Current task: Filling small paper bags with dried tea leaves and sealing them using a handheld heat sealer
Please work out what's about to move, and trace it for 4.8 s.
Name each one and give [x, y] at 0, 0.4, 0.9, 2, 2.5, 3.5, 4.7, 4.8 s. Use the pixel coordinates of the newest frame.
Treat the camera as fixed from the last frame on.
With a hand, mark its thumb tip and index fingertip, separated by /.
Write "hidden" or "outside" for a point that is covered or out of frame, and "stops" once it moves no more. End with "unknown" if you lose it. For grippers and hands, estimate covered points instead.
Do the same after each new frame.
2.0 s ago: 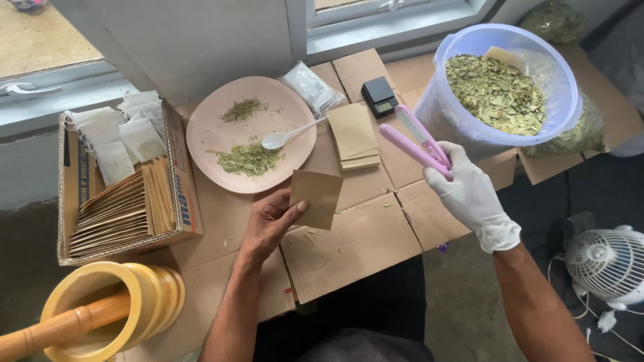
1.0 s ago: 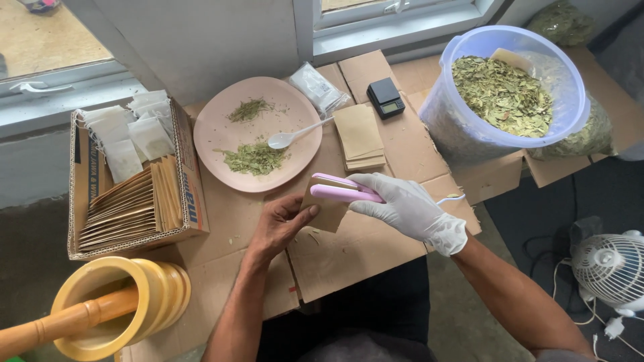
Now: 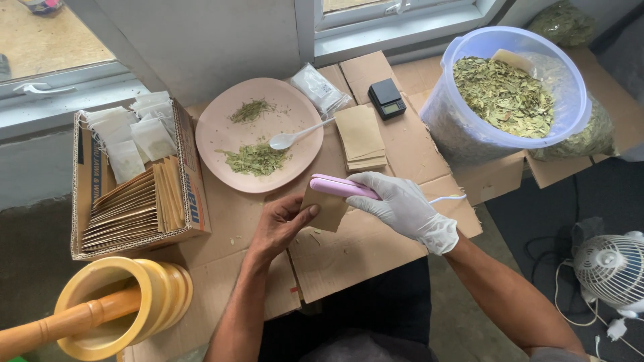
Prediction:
pink handheld heat sealer: [354, 189] [352, 184] [350, 188] [356, 175] [359, 174] [355, 179] [346, 181] [345, 180]
small brown paper bag: [325, 208] [321, 205] [323, 201] [327, 198] [326, 194] [323, 198] [316, 202] [315, 202]
left hand: [327, 207]/[328, 199] [313, 198]/[320, 195] [308, 199]/[314, 193] [317, 203]/[321, 193] [307, 199]/[312, 187] [299, 194]/[306, 185] stops
right hand: [349, 200]/[347, 179] [345, 196]/[343, 174] [349, 194]/[341, 188] [356, 186]/[354, 163] [349, 185]/[350, 163] [348, 191]/[350, 170] [338, 192]/[339, 173] [337, 192]/[338, 173]

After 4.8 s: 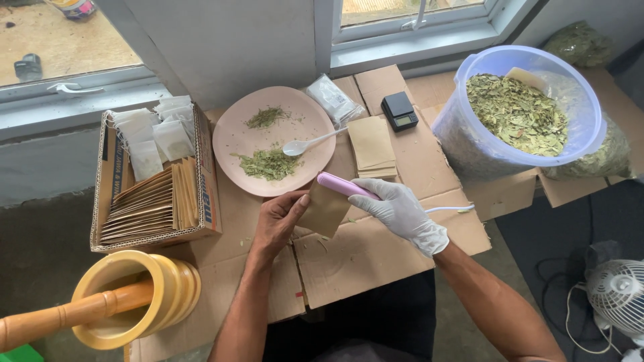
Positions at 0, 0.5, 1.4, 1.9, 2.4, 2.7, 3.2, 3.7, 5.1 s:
pink handheld heat sealer: [355, 189] [353, 189] [346, 187] [346, 187] [355, 177] [406, 160] [437, 172] stops
small brown paper bag: [325, 209] [323, 209] [317, 206] [316, 204] [316, 198] [310, 194] [225, 178] [155, 161] hidden
left hand: [308, 196]/[315, 192] [309, 195]/[317, 193] [303, 194]/[310, 193] [303, 194]/[310, 193] [303, 193]/[309, 190] [293, 190]/[299, 187] [210, 189]/[212, 169] [140, 157]/[142, 149] [183, 174]/[169, 144]
right hand: [347, 200]/[348, 181] [343, 199]/[346, 180] [336, 198]/[338, 180] [336, 198]/[338, 180] [347, 194]/[349, 171] [393, 176]/[403, 140] [425, 180]/[443, 157] stops

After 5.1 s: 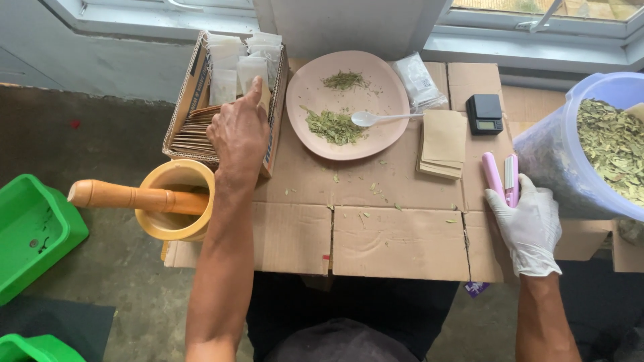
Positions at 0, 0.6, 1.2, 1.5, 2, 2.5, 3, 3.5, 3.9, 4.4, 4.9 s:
left hand: [261, 108]/[256, 76] [276, 124]/[254, 92] [261, 139]/[259, 91] [279, 122]/[263, 92] [295, 128]/[260, 97] [284, 104]/[268, 81] [287, 99]/[273, 78] [289, 99]/[273, 97] [286, 99]/[272, 99] [286, 92]/[274, 68] [296, 61]/[290, 42]

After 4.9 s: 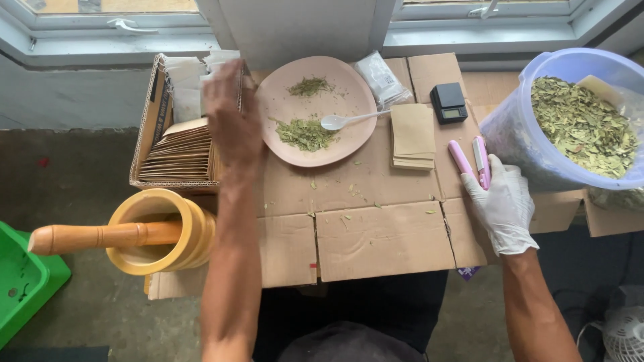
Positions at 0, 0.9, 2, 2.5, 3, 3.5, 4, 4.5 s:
white filled tea bag: hidden hidden hidden hidden hidden [197, 71] [211, 39] [363, 160]
left hand: [250, 76]/[241, 58] [346, 172]/[340, 177] [338, 170]/[338, 175] [217, 20]/[225, 30] [196, 84]/[199, 74] [200, 84]/[203, 80] [201, 44]/[204, 39] [362, 155]/[352, 152]
right hand: [466, 176]/[491, 158] [356, 174]/[353, 169] [355, 174]/[354, 173] [356, 172]/[351, 171] [357, 171]/[353, 171] [357, 172]/[354, 172] [356, 173]/[353, 171] [341, 177]/[365, 141]

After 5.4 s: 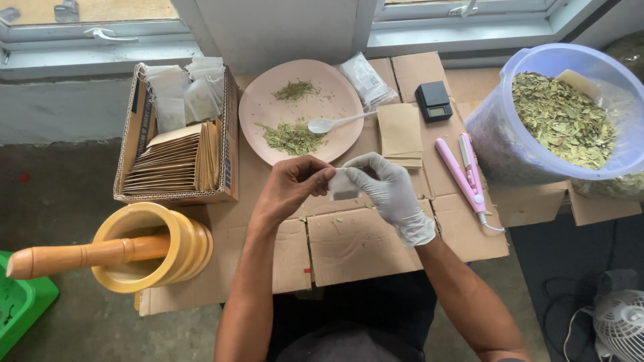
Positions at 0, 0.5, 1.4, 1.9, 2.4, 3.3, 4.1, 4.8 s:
pink handheld heat sealer: [465, 175] [465, 175] [465, 175] [460, 166] [425, 176] [377, 177] [360, 176] [355, 176]
white filled tea bag: [344, 184] [372, 178] [360, 180] [347, 183] [352, 174] [356, 188] [341, 185] [337, 184]
left hand: [336, 173]/[336, 173] [294, 148]/[295, 156] [354, 191]/[332, 140] [340, 193]/[329, 142] [342, 184]/[340, 130] [348, 192]/[354, 140] [336, 191]/[334, 142] [340, 188]/[330, 141]
right hand: [347, 174]/[348, 167] [374, 160]/[375, 154] [406, 154]/[411, 140] [443, 180]/[477, 158] [414, 179]/[421, 153] [368, 182]/[369, 171] [356, 181]/[357, 172] [351, 181]/[351, 169]

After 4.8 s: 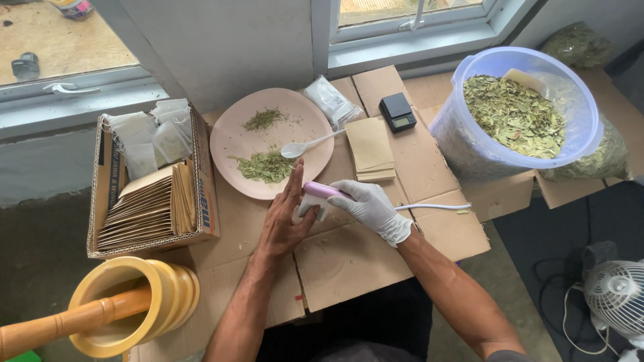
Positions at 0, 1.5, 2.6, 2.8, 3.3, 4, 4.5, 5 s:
right hand: [328, 200]/[327, 187] [325, 196]/[328, 205] [324, 199]/[329, 206] [324, 199]/[328, 205] [326, 200]/[328, 205] [326, 199]/[327, 203] stops

